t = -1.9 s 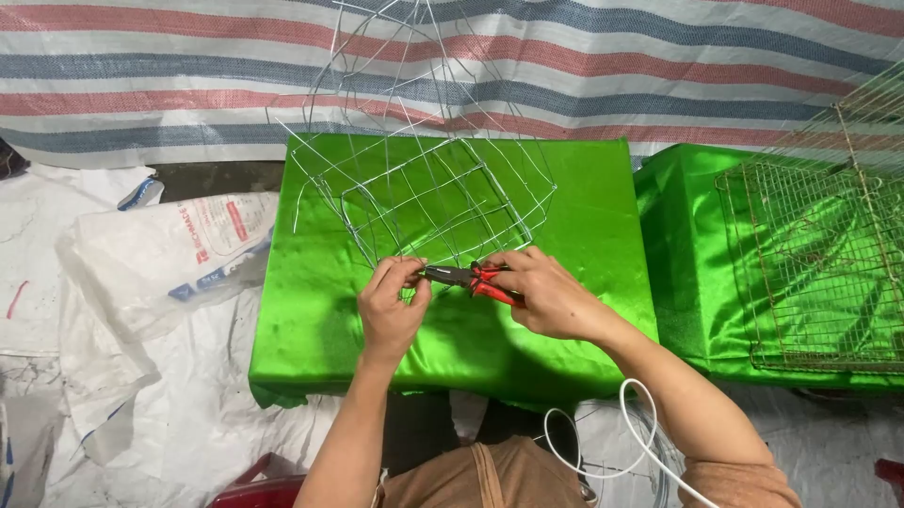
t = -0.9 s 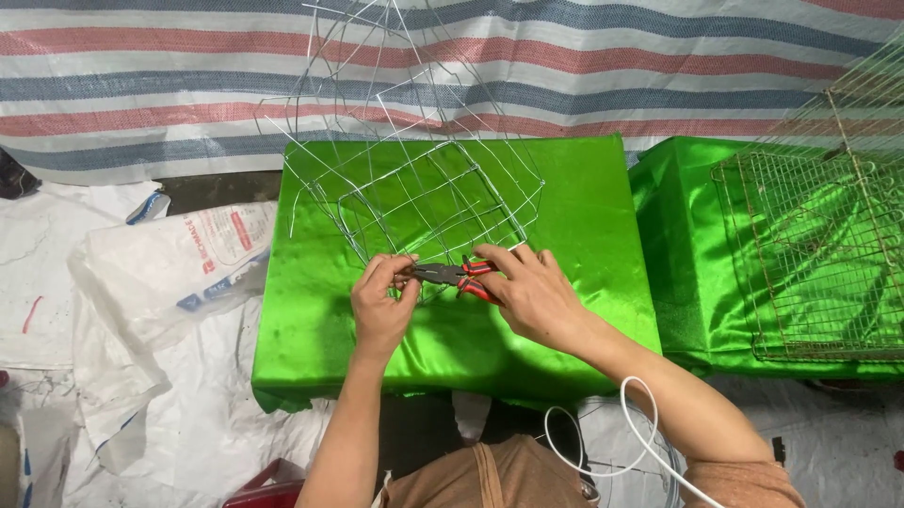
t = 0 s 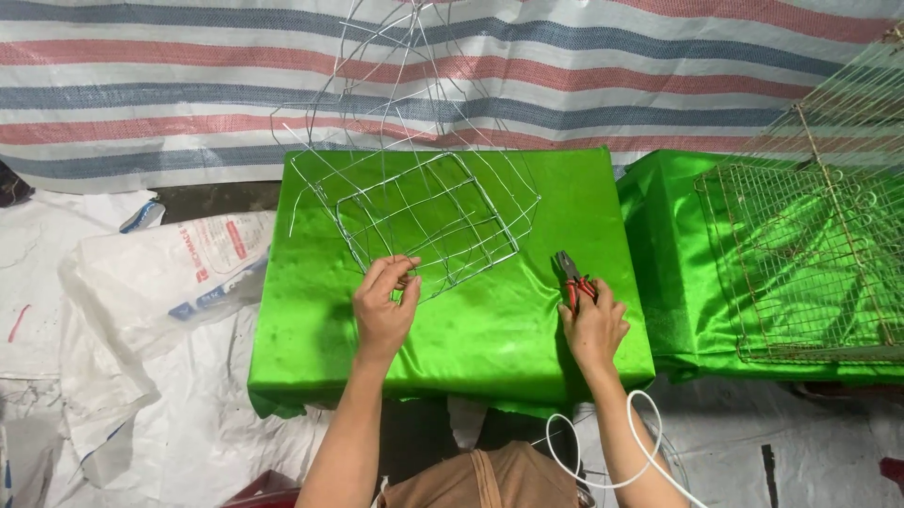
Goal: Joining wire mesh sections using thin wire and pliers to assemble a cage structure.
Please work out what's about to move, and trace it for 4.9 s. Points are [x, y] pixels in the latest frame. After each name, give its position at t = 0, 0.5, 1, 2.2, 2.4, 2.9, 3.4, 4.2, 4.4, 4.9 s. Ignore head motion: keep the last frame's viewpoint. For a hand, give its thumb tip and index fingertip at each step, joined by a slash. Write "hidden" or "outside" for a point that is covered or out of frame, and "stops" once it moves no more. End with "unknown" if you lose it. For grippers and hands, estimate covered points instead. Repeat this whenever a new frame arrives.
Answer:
right hand: [563, 311]/[576, 296] [409, 243]/[396, 224] [431, 229]/[433, 178] [375, 203]/[373, 173] [390, 183]/[390, 185] [420, 163]/[415, 154] [405, 204]/[410, 185] [407, 146]/[401, 149] [413, 139]/[405, 145] [408, 169]/[407, 150]

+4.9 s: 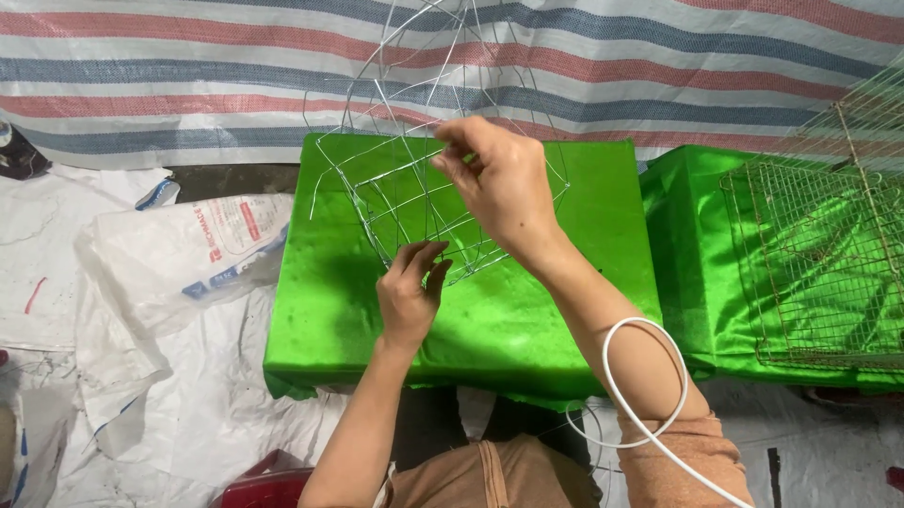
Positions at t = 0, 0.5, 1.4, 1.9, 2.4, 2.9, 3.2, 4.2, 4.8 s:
red and black pliers: [602, 287] [602, 287] [599, 279] [621, 279] [541, 247] [502, 233] [483, 234] [471, 235] [482, 234]
left hand: [444, 260]/[445, 246] [421, 259]/[425, 249] [445, 262]/[441, 256] [436, 259]/[439, 255] [431, 258]/[435, 254] [418, 262]/[413, 261] [416, 260]/[413, 263] [419, 263]/[410, 268] [424, 256]/[420, 253]
right hand: [438, 153]/[439, 133] [536, 244]/[533, 232] [583, 306]/[596, 300] [625, 295]/[620, 301] [533, 270]/[523, 262] [530, 245]/[486, 226] [525, 242]/[478, 221] [497, 240]/[494, 233] [521, 246]/[506, 232]

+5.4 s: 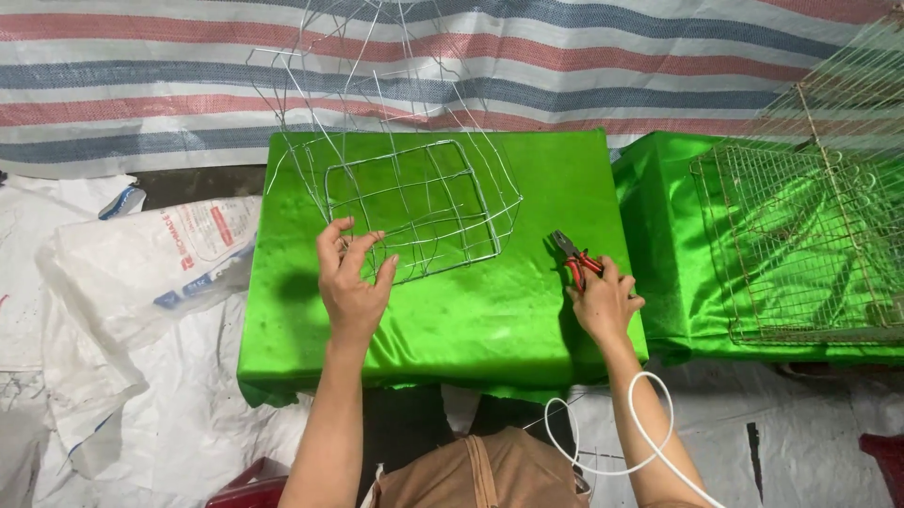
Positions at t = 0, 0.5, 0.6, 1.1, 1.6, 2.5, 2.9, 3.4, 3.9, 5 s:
silver wire cage frame: [395, 158] [399, 157] [398, 155] [400, 162] [408, 166] [440, 174] [423, 176] [396, 181] [389, 178] [450, 163]
left hand: [388, 255]/[378, 239] [383, 259]/[374, 247] [374, 260]/[361, 243] [343, 295]/[324, 275] [345, 284]/[344, 271] [364, 272]/[331, 243] [339, 266]/[342, 243] [313, 263]/[304, 233] [313, 266]/[304, 240] [383, 241]/[386, 235]
right hand: [572, 292]/[578, 277] [527, 252]/[527, 246] [512, 245]/[508, 240] [526, 249]/[539, 223] [510, 260]/[494, 261] [519, 300]/[507, 296] [498, 296]/[488, 290] [466, 281]/[454, 273] [472, 280]/[459, 273] [397, 285]/[404, 283]

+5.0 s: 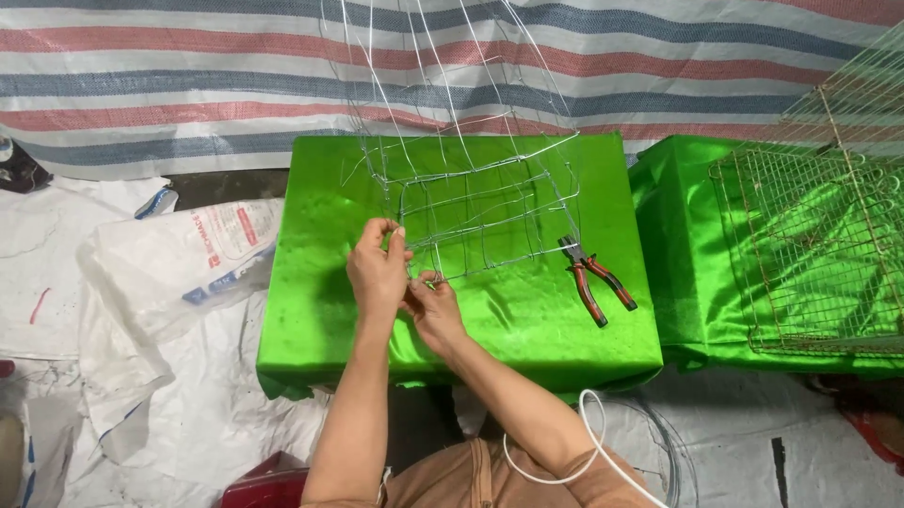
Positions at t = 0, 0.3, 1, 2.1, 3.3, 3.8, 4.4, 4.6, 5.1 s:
silver wire cage frame: [466, 162] [475, 158] [480, 158] [480, 158] [479, 188] [476, 200] [478, 210] stops
left hand: [399, 237]/[402, 231] [408, 272]/[401, 232] [429, 261]/[432, 248] [445, 275]/[444, 266] [399, 263]/[363, 228] [495, 311]/[496, 289] [539, 288]/[549, 282] [532, 284]/[537, 271] [533, 282]/[539, 274]
right hand: [413, 282]/[419, 280] [417, 280]/[427, 278] [426, 275]/[437, 278] [441, 280]/[450, 290] [587, 291]/[593, 272] [566, 283]/[567, 268] [559, 278]/[559, 268] [564, 279]/[562, 264] [566, 277]/[562, 262]

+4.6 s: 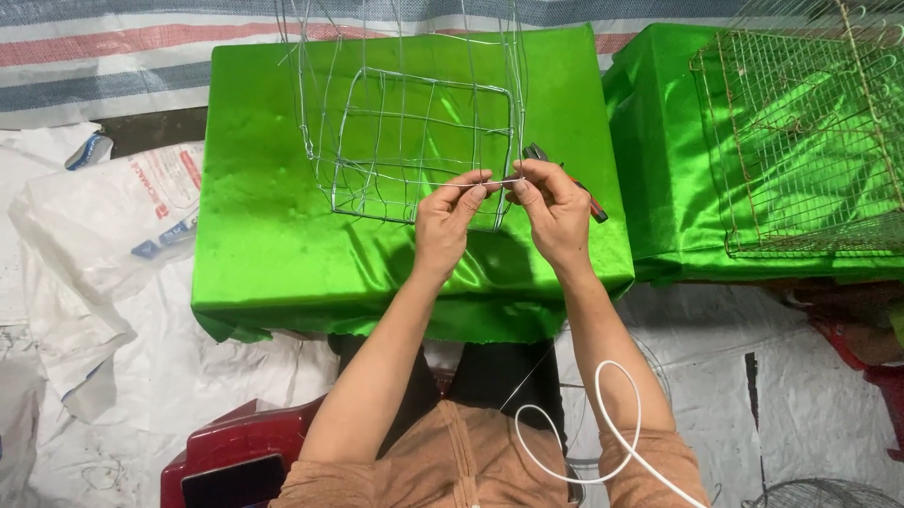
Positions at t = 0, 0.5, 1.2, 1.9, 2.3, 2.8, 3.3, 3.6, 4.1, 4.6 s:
silver wire cage frame: [415, 104] [417, 106] [416, 105] [411, 106] [415, 106] [422, 105] [396, 106] [398, 111] [394, 109] [399, 115]
left hand: [482, 187]/[488, 173] [482, 185]/[490, 177] [480, 179]/[491, 174] [472, 179]/[485, 174] [481, 191]/[492, 187] [441, 227]/[448, 212] [391, 242]/[365, 219] [394, 253]/[374, 232] [382, 215]/[343, 186] [386, 249]/[355, 231]
right hand: [518, 179]/[516, 162] [522, 179]/[517, 161] [499, 194]/[500, 181] [496, 223]/[499, 200] [496, 221]/[495, 215] [509, 214]/[524, 178] [409, 261]/[402, 235] [499, 225]/[496, 209] [477, 186]/[470, 173] [449, 229]/[440, 224]

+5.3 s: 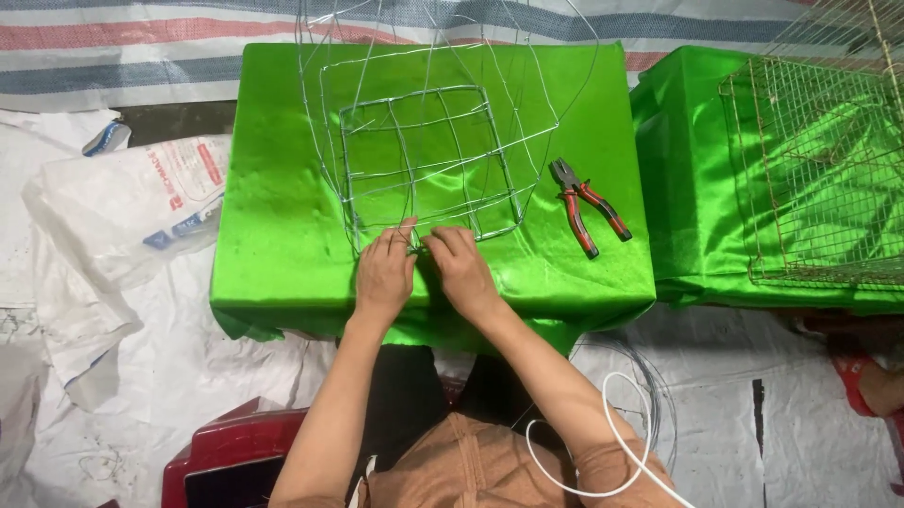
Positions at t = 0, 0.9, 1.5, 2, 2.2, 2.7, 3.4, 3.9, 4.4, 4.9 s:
left hand: [412, 253]/[408, 223] [407, 275]/[406, 258] [415, 256]/[405, 248] [422, 265]/[408, 260] [420, 255]/[411, 256] [420, 254]/[425, 257] [439, 260]/[438, 249] [427, 261]/[430, 244] [431, 271]/[438, 262] [477, 242]/[476, 223]
right hand: [431, 246]/[424, 239] [419, 242]/[424, 240] [424, 243]/[422, 242] [414, 252]/[408, 240] [414, 255]/[409, 245] [415, 247]/[425, 246] [432, 229]/[435, 227] [472, 241]/[458, 225] [514, 249]/[509, 234] [491, 215]/[490, 219]

